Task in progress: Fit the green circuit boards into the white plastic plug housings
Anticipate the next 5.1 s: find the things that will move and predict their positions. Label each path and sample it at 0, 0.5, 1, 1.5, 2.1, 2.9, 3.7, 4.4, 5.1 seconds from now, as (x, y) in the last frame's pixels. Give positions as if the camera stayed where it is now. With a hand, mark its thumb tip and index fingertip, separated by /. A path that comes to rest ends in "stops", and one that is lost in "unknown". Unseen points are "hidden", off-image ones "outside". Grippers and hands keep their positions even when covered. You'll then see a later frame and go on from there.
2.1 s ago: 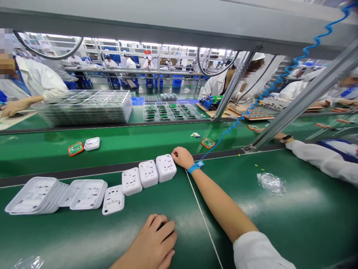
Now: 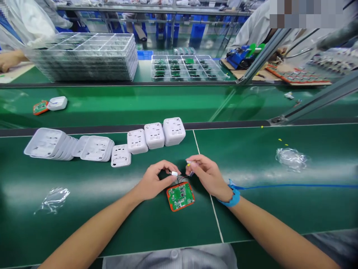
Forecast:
green circuit board in orange frame: (181, 197) (181, 197) (181, 201) (180, 201) (179, 204) (184, 208) (197, 197) hidden hidden
white plastic plug housing: (136, 138) (136, 138) (136, 138) (136, 138) (136, 138) (136, 138) (161, 179) (172, 191) (176, 189)
left hand: (176, 176)/(175, 175) (180, 179)/(179, 182) (181, 185)/(177, 186) (181, 185)/(175, 187) (180, 189)/(173, 189) (178, 183)/(174, 178) (157, 170)/(154, 176) (174, 183)/(169, 191) (185, 218)/(178, 176)
right hand: (191, 164)/(188, 161) (186, 174)/(177, 176) (187, 175)/(177, 179) (188, 176)/(178, 180) (182, 181)/(175, 190) (183, 176)/(179, 179) (188, 184)/(178, 185) (178, 190)/(175, 186) (181, 185)/(178, 189)

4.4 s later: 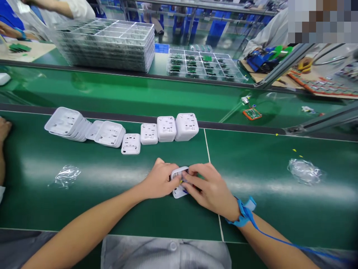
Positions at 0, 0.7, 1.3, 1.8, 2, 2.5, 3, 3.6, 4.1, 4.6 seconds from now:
green circuit board in orange frame: hidden hidden (210, 172) (203, 169) (201, 169) (202, 167) (203, 180) (225, 142) (213, 106) (201, 107)
white plastic plug housing: (180, 182) (184, 181) (184, 180) (185, 180) (186, 180) (186, 180) (184, 179) (213, 136) (202, 98) (187, 100)
green circuit board in orange frame: hidden (322, 119) (322, 119) (322, 119) (322, 119) (322, 119) (322, 119) (322, 119) (322, 119) (263, 100)
left hand: (181, 176)/(176, 183) (191, 210)/(186, 170) (190, 207)/(185, 167) (188, 202)/(185, 166) (187, 200)/(185, 166) (182, 199)/(187, 168) (180, 184)/(188, 167) (186, 183)/(184, 161) (179, 183)/(185, 168) (180, 181)/(186, 172)
right hand: (186, 183)/(183, 178) (189, 179)/(186, 182) (186, 178)/(188, 189) (186, 185)/(186, 181) (192, 183)/(192, 182) (189, 177)/(191, 181) (196, 201)/(193, 163) (208, 149)/(217, 130) (204, 108)/(215, 93) (246, 107)/(254, 102)

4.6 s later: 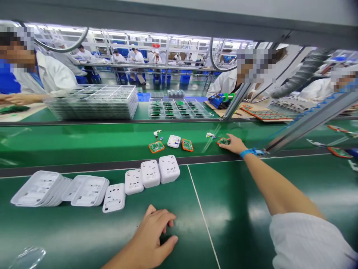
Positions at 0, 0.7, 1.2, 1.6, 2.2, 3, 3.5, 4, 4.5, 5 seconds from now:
green circuit board in orange frame: (224, 142) (176, 246) (167, 267) (168, 266) (169, 267) outside outside outside outside outside
left hand: (171, 239)/(177, 225) (165, 222)/(167, 221) (175, 222)/(176, 219) (171, 222)/(171, 224) (174, 227)/(177, 222) (180, 243)/(184, 243) (182, 241)/(184, 249) (181, 237)/(182, 246) (185, 242)/(182, 248) (184, 242)/(181, 248)
right hand: (218, 141)/(224, 136) (173, 253)/(186, 234) (184, 214)/(188, 212) (185, 216)/(185, 206) (183, 235)/(184, 222) (184, 231)/(193, 235) (187, 227)/(185, 217) (186, 229)/(185, 220) (196, 233)/(187, 241) (187, 232)/(191, 238)

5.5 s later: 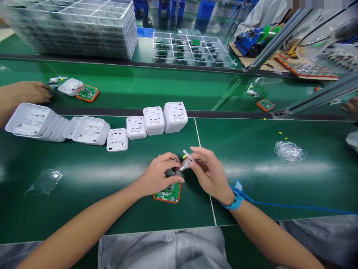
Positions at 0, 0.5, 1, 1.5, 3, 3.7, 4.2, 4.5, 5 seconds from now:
green circuit board in orange frame: (168, 192) (167, 180) (173, 186) (171, 193) (200, 202) (203, 175) (205, 159) (212, 165) (212, 165)
white plastic plug housing: (117, 140) (117, 140) (117, 140) (117, 140) (172, 178) (163, 171) (171, 171) stops
left hand: (184, 176)/(183, 170) (175, 160)/(175, 157) (175, 163)/(177, 165) (175, 164)/(177, 165) (170, 196)/(165, 165) (164, 167)/(159, 156) (175, 189)/(172, 155) (175, 189)/(172, 156) (178, 190)/(174, 157)
right hand: (191, 164)/(189, 151) (186, 154)/(185, 153) (182, 159)/(180, 164) (180, 162)/(177, 165) (177, 165)/(174, 165) (166, 171)/(166, 167) (173, 169)/(171, 174) (174, 168)/(171, 174) (174, 167)/(175, 176)

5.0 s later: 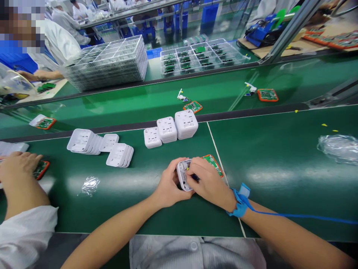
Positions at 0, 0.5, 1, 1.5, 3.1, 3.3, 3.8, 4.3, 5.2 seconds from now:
green circuit board in orange frame: (211, 166) (214, 162) (204, 163) (197, 180) (158, 105) stops
white plastic plug housing: (185, 175) (187, 175) (185, 179) (185, 187) (174, 95) stops
green circuit board in orange frame: (267, 95) (267, 95) (267, 95) (267, 95) (207, 143) (190, 185) (168, 208) (164, 207) (163, 207)
left hand: (195, 193)/(189, 161) (195, 194)/(189, 161) (191, 191)/(190, 160) (190, 193)/(195, 166) (181, 180)/(184, 180) (175, 173)/(178, 175) (182, 176)/(181, 168) (180, 172)/(182, 170) (185, 176)/(185, 181)
right hand: (190, 172)/(191, 180) (188, 176)/(188, 180) (193, 174)/(193, 178) (191, 181)/(183, 162) (204, 140)/(215, 128) (190, 174)/(200, 161) (197, 173)/(193, 159) (196, 164)/(195, 159) (190, 173)/(189, 176)

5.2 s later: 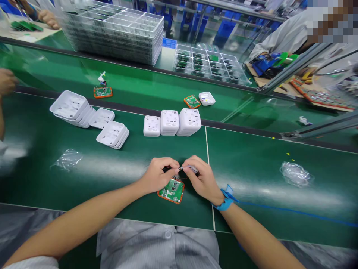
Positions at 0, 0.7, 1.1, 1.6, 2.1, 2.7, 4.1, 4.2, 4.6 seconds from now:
green circuit board in orange frame: (171, 190) (170, 193) (182, 195) (186, 200) (215, 194) (199, 175) (212, 164) (211, 165) hidden
white plastic plug housing: (169, 119) (169, 119) (169, 119) (162, 117) (175, 175) (176, 172) (179, 169) (178, 169) (179, 172)
left hand: (179, 170)/(178, 174) (177, 169)/(176, 174) (172, 151)/(173, 147) (168, 126)/(171, 113) (177, 158)/(169, 165) (178, 167)/(177, 159) (182, 188)/(180, 156) (182, 188)/(180, 156) (181, 189)/(185, 159)
right hand: (185, 167)/(182, 169) (182, 168)/(179, 171) (184, 165)/(182, 168) (191, 177)/(196, 167) (194, 171)/(184, 167) (178, 177)/(180, 167) (191, 175)/(188, 175) (192, 174)/(187, 175) (186, 171)/(192, 170)

